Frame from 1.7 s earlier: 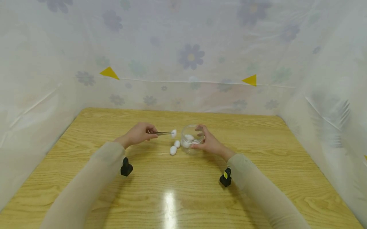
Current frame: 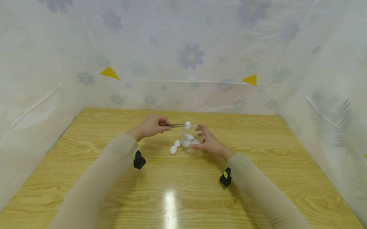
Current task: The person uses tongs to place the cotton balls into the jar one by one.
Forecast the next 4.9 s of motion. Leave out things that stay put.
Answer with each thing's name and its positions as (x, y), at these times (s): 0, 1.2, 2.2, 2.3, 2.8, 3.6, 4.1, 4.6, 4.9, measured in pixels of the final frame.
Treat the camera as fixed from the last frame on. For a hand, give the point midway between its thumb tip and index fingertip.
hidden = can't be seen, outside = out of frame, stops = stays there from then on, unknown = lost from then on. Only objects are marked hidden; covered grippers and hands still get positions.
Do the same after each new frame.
metal tongs: (174, 125) (178, 128) (175, 129) (173, 129) (163, 132) (159, 142) (161, 147) stops
left hand: (172, 129) (178, 131) (174, 132) (173, 132) (163, 135) (156, 146) (159, 150) stops

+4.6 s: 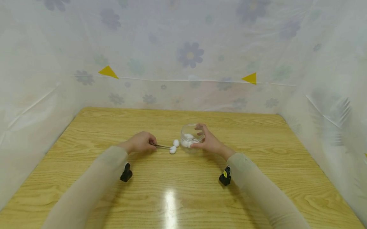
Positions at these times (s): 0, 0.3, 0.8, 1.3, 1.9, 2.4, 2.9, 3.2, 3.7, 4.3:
metal tongs: (161, 146) (160, 145) (159, 141) (158, 138) (157, 134) (159, 131) (162, 129) (165, 128) (169, 127) (176, 127)
white cotton ball: (173, 149) (173, 148) (172, 144) (172, 140) (172, 134) (173, 132) (176, 129) (179, 128) (184, 127) (190, 127)
left hand: (158, 149) (158, 148) (157, 144) (156, 141) (155, 137) (157, 134) (160, 133) (163, 131) (167, 130) (174, 130)

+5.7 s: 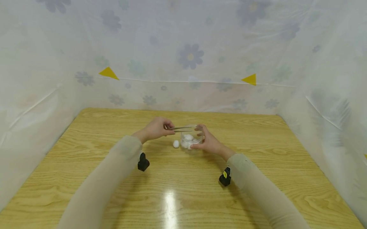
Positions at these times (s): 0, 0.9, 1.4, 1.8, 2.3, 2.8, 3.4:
metal tongs: (178, 129) (164, 129) (161, 133) (162, 138) (164, 141) stops
left hand: (177, 132) (164, 133) (161, 137) (161, 141) (163, 144) stops

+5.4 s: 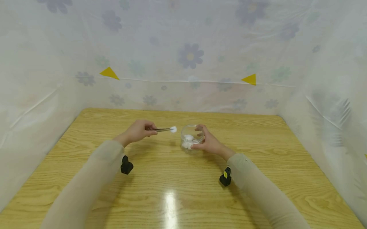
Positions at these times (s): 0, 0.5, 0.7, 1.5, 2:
metal tongs: (160, 130) (164, 127) (167, 126) (177, 126) (180, 127)
white cotton ball: (173, 129) (177, 126) (180, 126) (191, 127) (193, 127)
left hand: (159, 133) (163, 130) (166, 130) (176, 130) (178, 130)

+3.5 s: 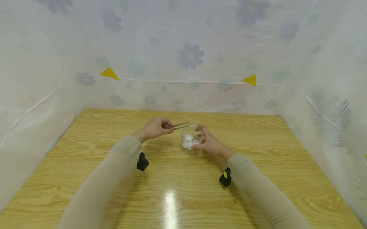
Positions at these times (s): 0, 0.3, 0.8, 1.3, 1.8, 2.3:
metal tongs: (175, 127) (169, 129) (165, 132) (167, 137) (168, 143) (169, 144)
left hand: (175, 131) (172, 130) (168, 133) (169, 140) (170, 143) (172, 146)

